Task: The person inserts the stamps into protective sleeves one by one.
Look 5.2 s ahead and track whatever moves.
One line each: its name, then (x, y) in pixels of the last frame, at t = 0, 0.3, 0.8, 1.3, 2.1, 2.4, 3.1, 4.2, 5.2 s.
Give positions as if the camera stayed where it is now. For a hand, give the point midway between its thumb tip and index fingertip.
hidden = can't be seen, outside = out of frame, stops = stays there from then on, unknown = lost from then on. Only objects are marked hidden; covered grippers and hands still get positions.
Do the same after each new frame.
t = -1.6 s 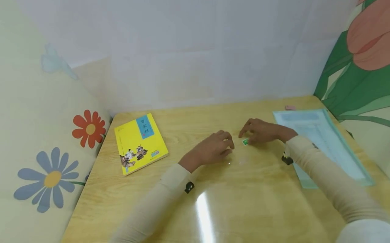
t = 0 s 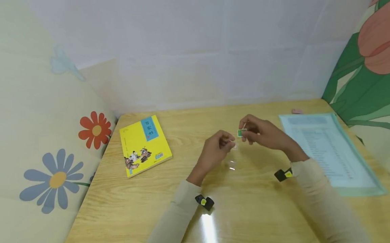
green stamp: (241, 133) (238, 127) (236, 126) (234, 126) (232, 130) (234, 130) (234, 129) (244, 133) hidden
clear plastic sleeve: (235, 140) (230, 134) (231, 131) (230, 129) (230, 130) (231, 131) (233, 129) (244, 133) hidden
left hand: (221, 140) (217, 136) (216, 133) (217, 133) (217, 133) (218, 132) (218, 132) (223, 141) (219, 160)
right hand: (229, 131) (226, 127) (224, 127) (223, 127) (222, 131) (223, 131) (222, 130) (234, 132) (220, 143)

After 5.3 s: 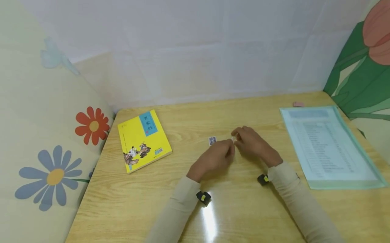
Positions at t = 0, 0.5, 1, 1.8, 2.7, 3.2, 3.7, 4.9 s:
pale orange stamp: (234, 139) (236, 141) (235, 131) (233, 121) stops
clear plastic sleeve: hidden hidden (233, 134) (229, 126) stops
left hand: (219, 153) (222, 146) (221, 138) (215, 128) stops
right hand: (221, 138) (220, 140) (223, 130) (223, 121) stops

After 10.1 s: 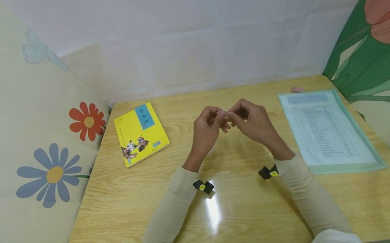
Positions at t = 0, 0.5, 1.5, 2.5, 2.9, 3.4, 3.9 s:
pale orange stamp: (222, 113) (226, 122) (231, 134) stops
dark purple stamp: hidden hidden (211, 132) (213, 133) (218, 116) (214, 111) (215, 113)
clear plastic sleeve: (222, 113) (226, 122) (231, 134) stops
clear plastic sleeve: (211, 151) (211, 151) (210, 150) (212, 136) (213, 129) (212, 122) (212, 122)
left hand: (211, 114) (212, 115) (195, 150) (197, 139) (200, 130) (198, 126) (199, 126)
right hand: (216, 115) (215, 115) (218, 129) (201, 129) (207, 115) (205, 109) (204, 111)

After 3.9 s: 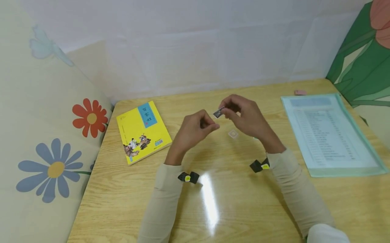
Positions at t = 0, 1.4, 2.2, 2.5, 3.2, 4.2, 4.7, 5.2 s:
dark purple stamp: (219, 113) (218, 114) (219, 113) (220, 112) (224, 104) (222, 97) (219, 98) (218, 102)
clear plastic sleeve: (216, 122) (216, 120) (216, 119) (216, 117) (215, 109) (211, 104) (208, 101) (208, 101)
left hand: (202, 125) (204, 127) (204, 125) (203, 121) (201, 114) (197, 108) (196, 106) (195, 104)
right hand: (208, 111) (208, 113) (210, 111) (211, 109) (215, 101) (215, 98) (213, 100) (211, 103)

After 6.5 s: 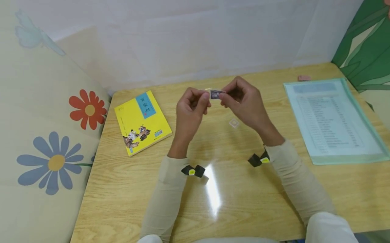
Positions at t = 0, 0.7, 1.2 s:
left hand: (195, 96) (197, 98) (201, 106)

